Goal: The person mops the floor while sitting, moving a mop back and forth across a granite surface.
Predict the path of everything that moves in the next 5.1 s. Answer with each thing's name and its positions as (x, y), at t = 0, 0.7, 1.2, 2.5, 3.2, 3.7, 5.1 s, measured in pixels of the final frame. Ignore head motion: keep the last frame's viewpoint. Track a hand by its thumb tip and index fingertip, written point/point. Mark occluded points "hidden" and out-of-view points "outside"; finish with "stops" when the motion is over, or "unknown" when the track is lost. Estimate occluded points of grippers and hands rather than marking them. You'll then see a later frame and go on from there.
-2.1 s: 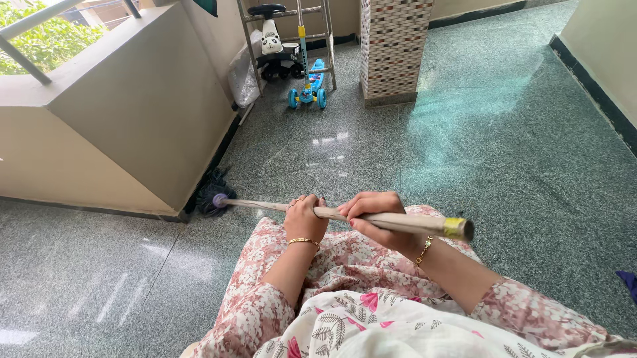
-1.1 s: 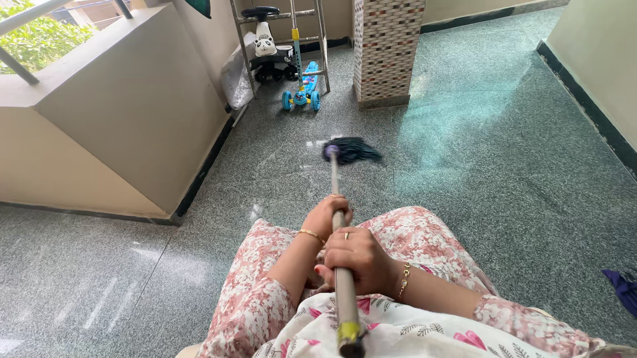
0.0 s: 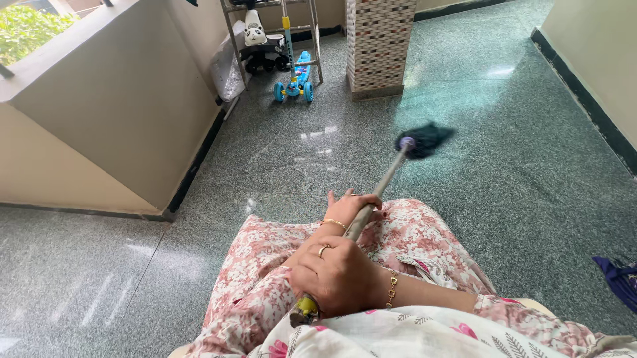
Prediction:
string mop with wooden handle: (379, 190) (280, 183) (319, 182) (350, 140) (348, 146) (342, 187) (275, 186)
left hand: (380, 218)/(377, 209) (316, 206)/(305, 197) (347, 202)/(337, 203) (335, 217)/(329, 199) (335, 220)/(328, 204) (335, 219)/(325, 195) (310, 210)/(294, 185)
right hand: (302, 292)/(305, 284) (321, 244)/(320, 234) (330, 253)/(326, 254) (355, 186)/(356, 173) (356, 194)/(356, 188) (323, 268)/(344, 259) (322, 237)/(326, 241)

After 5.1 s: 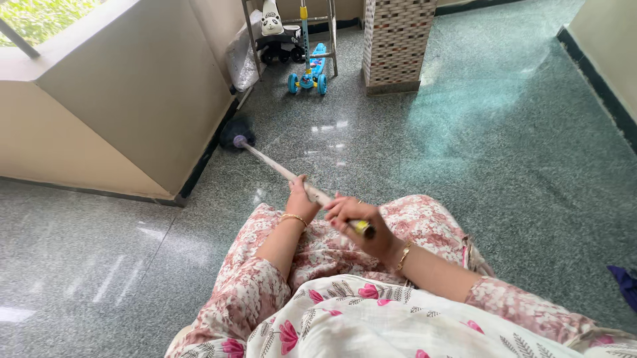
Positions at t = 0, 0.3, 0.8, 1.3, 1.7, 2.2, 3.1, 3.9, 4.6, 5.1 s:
string mop with wooden handle: (286, 174) (318, 170) (375, 172) (308, 173) (314, 173) (386, 180) (299, 186) (379, 185) (291, 183) (371, 176)
left hand: (319, 200)/(304, 174) (339, 204)/(336, 181) (380, 205)/(375, 200) (331, 193)/(330, 191) (333, 196)/(329, 188) (378, 214)/(376, 208) (324, 207)/(317, 201) (373, 212)/(375, 207) (318, 197)/(312, 195) (365, 211)/(374, 193)
right hand: (332, 226)/(336, 230) (340, 239)/(350, 245) (334, 262)/(346, 263) (331, 222)/(336, 218) (332, 232)/(336, 230) (337, 239)/(347, 237) (333, 248)/(345, 246) (331, 251)/(344, 251) (335, 234)/(341, 234) (345, 225)/(357, 230)

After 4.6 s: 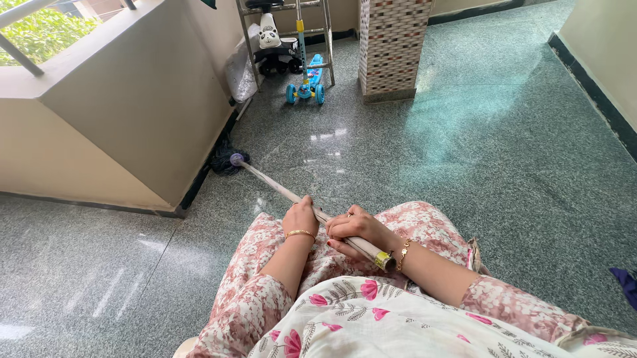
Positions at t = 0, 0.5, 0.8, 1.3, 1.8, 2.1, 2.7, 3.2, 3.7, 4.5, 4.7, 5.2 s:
string mop with wooden handle: (290, 195) (368, 188) (408, 193) (352, 184) (288, 186) (287, 190) (367, 188) (324, 187) (297, 191) (366, 194) (332, 192) (302, 193)
left hand: (316, 209)/(310, 206) (363, 223)/(372, 205) (384, 227)/(396, 219) (355, 219)/(359, 212) (334, 199)/(326, 200) (327, 198)/(320, 200) (375, 221)/(367, 216) (341, 209)/(339, 205) (326, 213)/(322, 205) (371, 224)/(369, 218) (347, 214)/(345, 211) (341, 207)/(331, 206)
right hand: (333, 246)/(339, 246) (343, 236)/(355, 242) (338, 255)/(359, 249) (327, 260)/(346, 250) (338, 229)/(345, 233) (338, 232)/(344, 237) (328, 256)/(339, 255) (330, 255)/(340, 253) (335, 252)/(341, 252) (334, 266)/(343, 264) (335, 257)/(344, 257) (335, 248)/(345, 251)

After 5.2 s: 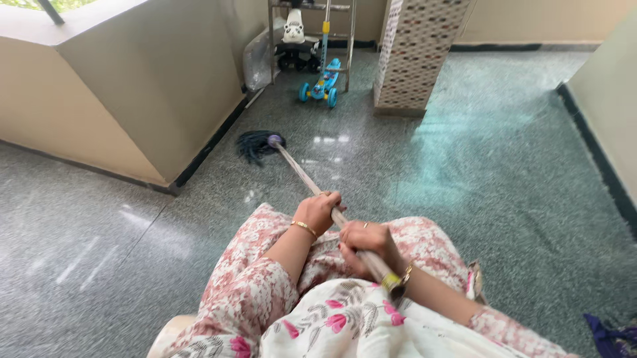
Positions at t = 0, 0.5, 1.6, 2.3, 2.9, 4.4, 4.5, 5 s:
string mop with wooden handle: (313, 187) (367, 198) (335, 182) (356, 195) (298, 183) (293, 190) (306, 185) (370, 191)
left hand: (346, 207)/(336, 205) (375, 230)/(369, 227) (345, 220)/(347, 210) (354, 229)/(356, 224) (319, 208)/(315, 204) (335, 195)/(327, 200) (342, 192)/(335, 196) (379, 218)/(372, 217)
right hand: (343, 246)/(352, 249) (337, 266)/(348, 268) (338, 248)/(347, 250) (317, 279)/(331, 272) (323, 254)/(330, 251) (354, 247)/(364, 253) (357, 250)/(369, 256) (334, 283)/(344, 282)

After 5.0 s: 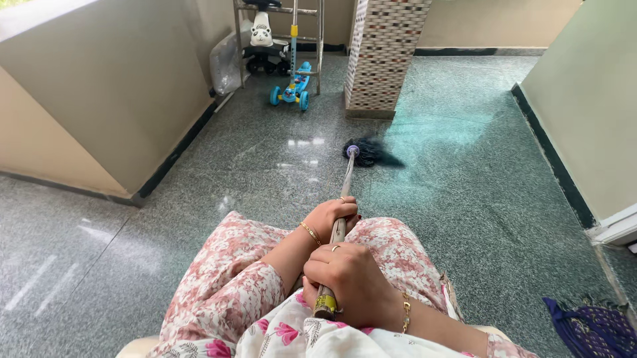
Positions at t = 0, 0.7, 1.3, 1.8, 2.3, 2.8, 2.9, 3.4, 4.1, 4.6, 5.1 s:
string mop with wooden handle: (345, 192) (277, 191) (377, 198) (294, 187) (309, 184) (365, 195) (360, 194) (298, 187) (309, 185) (339, 217) (309, 206)
left hand: (357, 218)/(350, 218) (312, 201)/(306, 204) (369, 228)/(369, 223) (314, 211)/(310, 210) (334, 203)/(329, 205) (362, 229)/(359, 223) (361, 225)/(358, 218) (329, 206)/(313, 208) (337, 205)/(335, 192) (341, 205)/(334, 201) (298, 206)/(293, 204)
right hand: (308, 285)/(318, 283) (322, 259)/(336, 261) (317, 269)/(332, 269) (319, 262)/(328, 264) (333, 258)/(342, 262) (320, 265)/(333, 264) (319, 262)/(332, 262) (321, 245)/(327, 246) (342, 245)/(350, 244) (350, 264)/(359, 269) (349, 219)/(347, 213)

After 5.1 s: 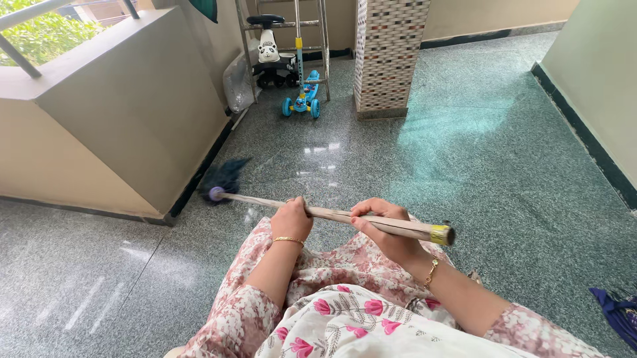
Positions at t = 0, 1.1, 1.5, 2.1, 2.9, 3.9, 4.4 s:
string mop with wooden handle: (317, 212) (371, 199) (342, 218) (351, 222) (310, 213) (201, 242) (207, 229)
left hand: (306, 212)/(301, 210) (388, 233)/(381, 229) (343, 204)/(336, 209) (356, 210)/(349, 210) (314, 210)/(310, 207) (216, 232)/(210, 230) (211, 230)/(214, 227)
right hand: (356, 223)/(354, 217) (353, 299)/(354, 285) (375, 233)/(371, 231) (374, 256)/(379, 265) (338, 234)/(339, 245) (205, 259)/(207, 263) (225, 197)/(229, 214)

